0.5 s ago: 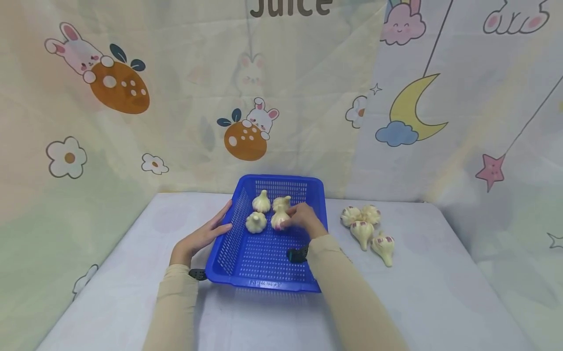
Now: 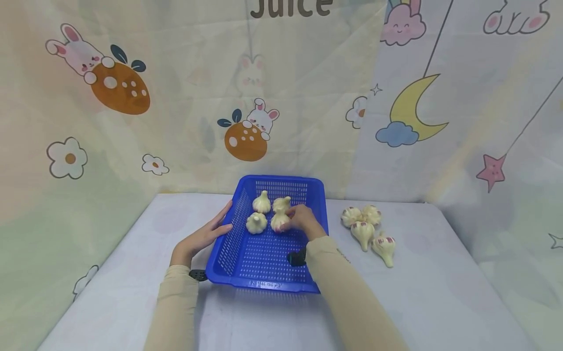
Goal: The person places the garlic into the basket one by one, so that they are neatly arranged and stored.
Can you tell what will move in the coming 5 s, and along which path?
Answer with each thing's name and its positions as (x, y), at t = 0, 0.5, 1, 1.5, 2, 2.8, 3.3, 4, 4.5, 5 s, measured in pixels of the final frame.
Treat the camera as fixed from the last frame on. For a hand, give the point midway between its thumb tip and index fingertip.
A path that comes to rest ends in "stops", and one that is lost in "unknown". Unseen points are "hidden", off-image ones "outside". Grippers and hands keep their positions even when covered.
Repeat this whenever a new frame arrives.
right hand: (284, 221) (283, 220) (283, 220) (282, 221) (281, 225) (282, 207) (284, 209) (348, 223) (373, 234) (380, 242)

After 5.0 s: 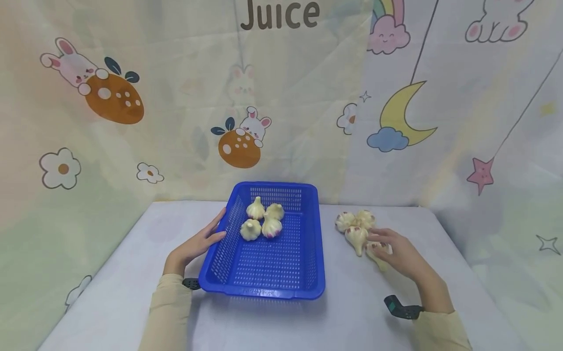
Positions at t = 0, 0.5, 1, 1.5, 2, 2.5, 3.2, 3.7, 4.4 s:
right hand: (374, 246) (378, 252) (385, 253) (384, 257) (385, 259) (383, 261) (385, 265) (385, 261) (376, 256)

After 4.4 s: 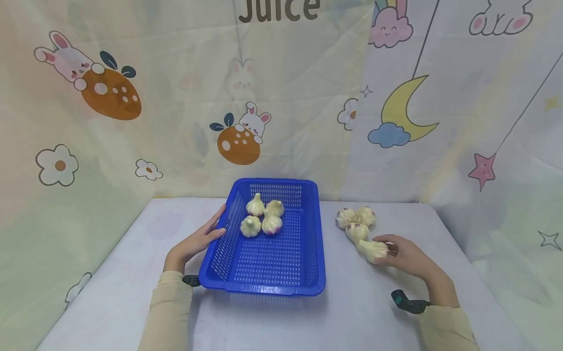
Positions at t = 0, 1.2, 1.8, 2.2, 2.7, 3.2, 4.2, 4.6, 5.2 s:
white garlic bulb with purple streaks: (376, 252) (378, 253) (375, 248) (372, 245) (364, 237) (355, 230) (334, 232) (327, 234) (316, 237)
right hand: (377, 252) (383, 254) (381, 251) (379, 247) (372, 241) (364, 233) (342, 234) (335, 236) (323, 239)

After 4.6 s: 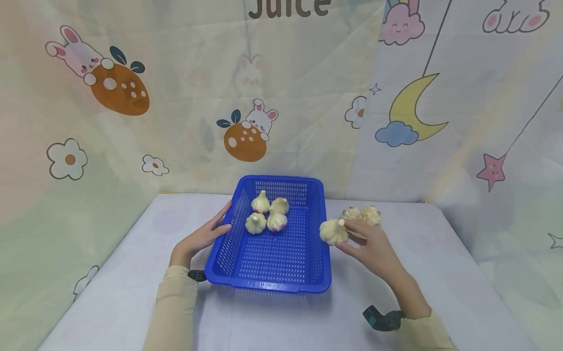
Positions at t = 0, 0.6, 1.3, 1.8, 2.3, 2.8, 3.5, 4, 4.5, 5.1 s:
white garlic bulb with purple streaks: (333, 232) (322, 236) (300, 223) (277, 211) (261, 222) (260, 234) (260, 240) (257, 240) (252, 239) (250, 238)
right hand: (341, 235) (330, 238) (306, 224) (281, 211) (265, 221) (263, 235) (262, 240) (262, 241) (259, 246) (258, 245)

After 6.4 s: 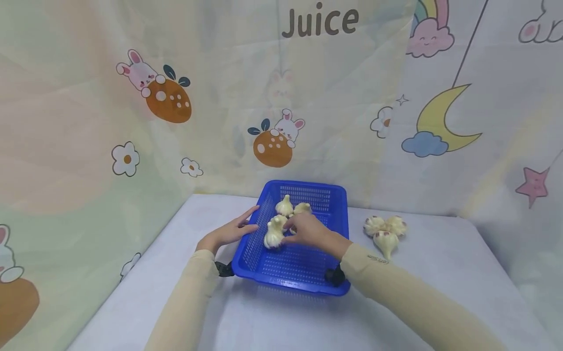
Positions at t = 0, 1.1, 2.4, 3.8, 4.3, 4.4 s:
right hand: (285, 238) (352, 219) (389, 242) (386, 246) stops

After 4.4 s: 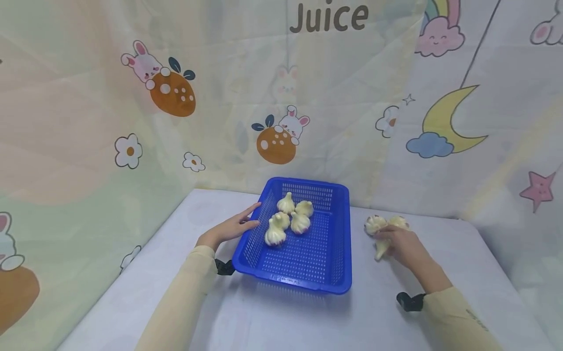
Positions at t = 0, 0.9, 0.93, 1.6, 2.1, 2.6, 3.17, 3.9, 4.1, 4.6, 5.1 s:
white garlic bulb with purple streaks: (384, 245) (389, 245) (390, 245) (387, 247) (386, 247) (385, 245) (383, 243) (381, 236) (380, 235) (378, 230) (373, 227)
right hand: (386, 245) (389, 244) (389, 244) (392, 248) (389, 246) (387, 246) (387, 243) (385, 239) (383, 236) (383, 232) (378, 228)

